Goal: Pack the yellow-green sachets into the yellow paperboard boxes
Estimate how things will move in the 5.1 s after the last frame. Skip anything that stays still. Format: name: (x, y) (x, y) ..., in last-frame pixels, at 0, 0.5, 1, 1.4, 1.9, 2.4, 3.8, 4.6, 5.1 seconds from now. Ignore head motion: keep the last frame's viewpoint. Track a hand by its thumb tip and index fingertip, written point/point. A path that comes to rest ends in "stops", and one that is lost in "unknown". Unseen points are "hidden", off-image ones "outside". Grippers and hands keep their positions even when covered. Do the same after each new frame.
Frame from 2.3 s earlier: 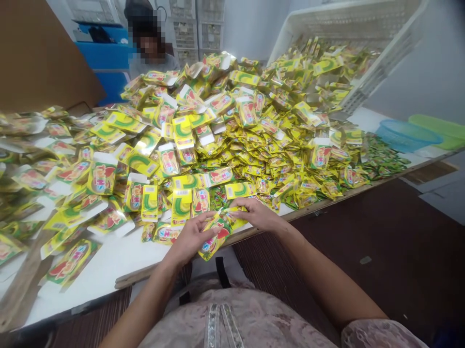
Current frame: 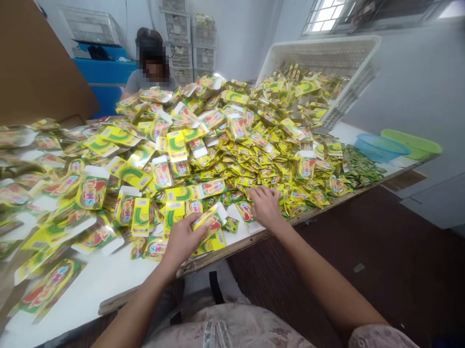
yellow paperboard box: (210, 219) (204, 238) (203, 244) (194, 242) (200, 244) (201, 245) (204, 248) (188, 254) hidden
small yellow sachet: (246, 210) (220, 215) (215, 226) hidden hidden hidden hidden hidden hidden
small green sachet: hidden hidden hidden (227, 223) (224, 221) (223, 226) (215, 227) hidden hidden
left hand: (212, 224)/(208, 221) (206, 232)/(204, 228) (206, 240)/(202, 231) (198, 235)/(194, 225) (204, 237)/(201, 228) (204, 238)/(203, 228) (206, 242)/(204, 230) (187, 248)/(189, 237) (130, 218)/(125, 216)
right hand: (252, 205)/(244, 196) (225, 215)/(227, 215) (213, 226)/(219, 228) (234, 229)/(226, 223) (222, 222)/(214, 215) (219, 225)/(220, 226) (212, 232)/(216, 231) (197, 241)/(200, 224) (221, 198)/(221, 184)

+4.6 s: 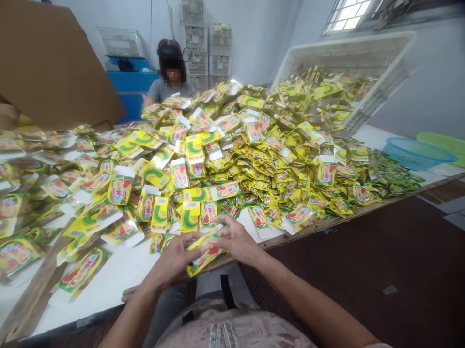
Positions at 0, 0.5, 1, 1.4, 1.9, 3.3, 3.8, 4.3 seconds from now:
yellow paperboard box: (227, 189) (228, 192) (211, 221) (211, 237) (216, 252) (212, 249) (203, 251) (192, 254)
small yellow sachet: hidden hidden hidden (257, 202) (235, 221) hidden hidden hidden
left hand: (203, 245)/(205, 236) (154, 213)/(148, 211) (217, 214)/(209, 207) (216, 229)/(209, 215) (223, 244)/(218, 233) (220, 240)/(214, 231) unknown
right hand: (213, 240)/(215, 223) (235, 200)/(235, 186) (248, 210)/(244, 204) (259, 198)/(261, 198) (233, 218)/(235, 218) (237, 231)/(233, 230) (228, 239)/(227, 229) (213, 231)/(209, 224)

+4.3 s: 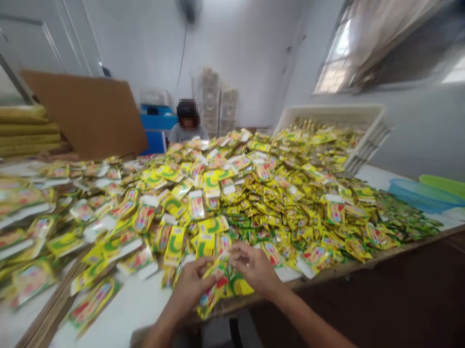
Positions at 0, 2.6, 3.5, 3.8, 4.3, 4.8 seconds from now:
yellow paperboard box: (238, 285) hidden (239, 288) (248, 296) (253, 301) (241, 286)
small green sachet: hidden (248, 234) (250, 267) (262, 277) (264, 281) hidden
right hand: (231, 263)/(227, 256) (254, 241)/(247, 230) (243, 266)/(245, 269) (252, 275)/(252, 275) (256, 276)/(256, 275) (286, 251)/(286, 248)

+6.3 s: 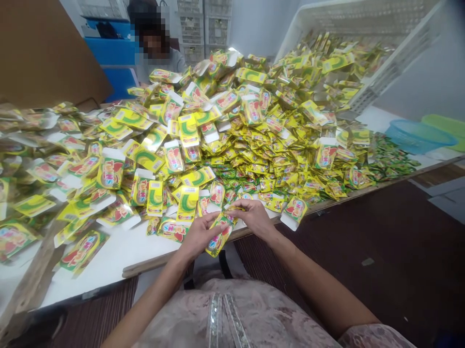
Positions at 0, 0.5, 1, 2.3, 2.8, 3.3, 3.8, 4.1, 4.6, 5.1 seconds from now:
yellow paperboard box: (218, 237) (218, 237) (217, 237) (222, 231) (186, 218) hidden hidden hidden hidden hidden
yellow paperboard box: (294, 212) (294, 212) (294, 212) (294, 212) (269, 209) (246, 207) (213, 224) (212, 221) (212, 228) (215, 236)
small green sachet: hidden hidden hidden hidden hidden hidden hidden (248, 188) (229, 209) (227, 218)
left hand: (229, 226)/(229, 212) (228, 226)/(229, 213) (227, 227)/(227, 216) (231, 229)/(230, 224) (195, 213)/(193, 216) (11, 125)/outside (214, 219)/(213, 215) (213, 214)/(212, 209) (218, 219)/(217, 215) (224, 229)/(222, 218)
right hand: (225, 210)/(228, 213) (226, 213)/(231, 219) (227, 215)/(233, 217) (225, 221)/(223, 209) unknown

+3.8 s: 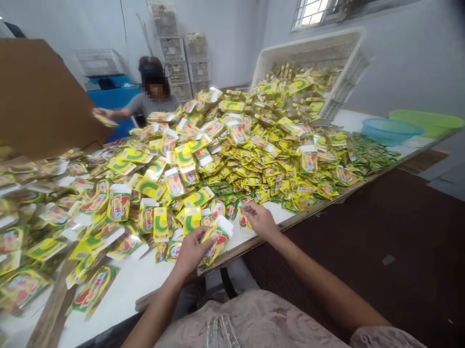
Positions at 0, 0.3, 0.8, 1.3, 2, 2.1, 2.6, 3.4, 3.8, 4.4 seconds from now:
yellow paperboard box: (217, 240) (216, 237) (217, 244) (221, 252) (220, 246) (218, 247) (217, 251) (215, 246) (82, 193) hidden
small green sachet: hidden (246, 201) (231, 223) (229, 233) hidden hidden hidden hidden hidden hidden
small yellow sachet: hidden hidden hidden hidden (250, 204) (232, 215) (229, 227) hidden hidden hidden
left hand: (218, 235)/(216, 232) (216, 230)/(214, 226) (221, 234)/(220, 230) (227, 242)/(225, 233) (222, 234)/(218, 227) (222, 234)/(218, 226) (220, 238)/(218, 228) (218, 234)/(216, 227) (96, 194)/(88, 196) (210, 218)/(207, 216)
right hand: (244, 213)/(238, 210) (252, 200)/(245, 197) (233, 219)/(228, 219) (231, 235)/(220, 221) (250, 205)/(249, 206) (239, 215)/(241, 219) (232, 226)/(243, 226) (220, 237)/(220, 229) (244, 219)/(244, 213) (263, 216)/(258, 213)

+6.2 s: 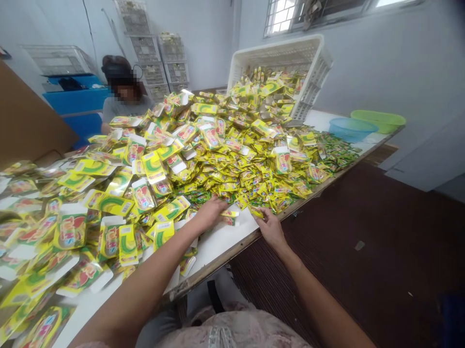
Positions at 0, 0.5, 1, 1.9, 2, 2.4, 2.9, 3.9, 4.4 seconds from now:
yellow paperboard box: hidden (197, 248) (192, 264) (184, 263) (184, 262) (191, 259) (190, 266) (186, 264) hidden
small yellow sachet: (256, 212) (225, 224) (206, 243) hidden hidden hidden hidden hidden hidden
small green sachet: hidden hidden hidden (210, 221) (219, 220) (210, 220) (203, 240) hidden hidden
left hand: (226, 219)/(226, 216) (197, 243)/(197, 240) (193, 254)/(194, 248) (183, 256)/(180, 248) (184, 255)/(180, 248) (191, 252)/(188, 245) (192, 256)/(192, 248) (188, 253)/(187, 244) unknown
right hand: (253, 215)/(254, 214) (226, 225)/(228, 227) (207, 239)/(207, 236) (216, 228)/(207, 221) (218, 225)/(215, 223) (213, 229)/(215, 216) (202, 239)/(207, 237) (192, 254)/(193, 248) (232, 206)/(233, 199)

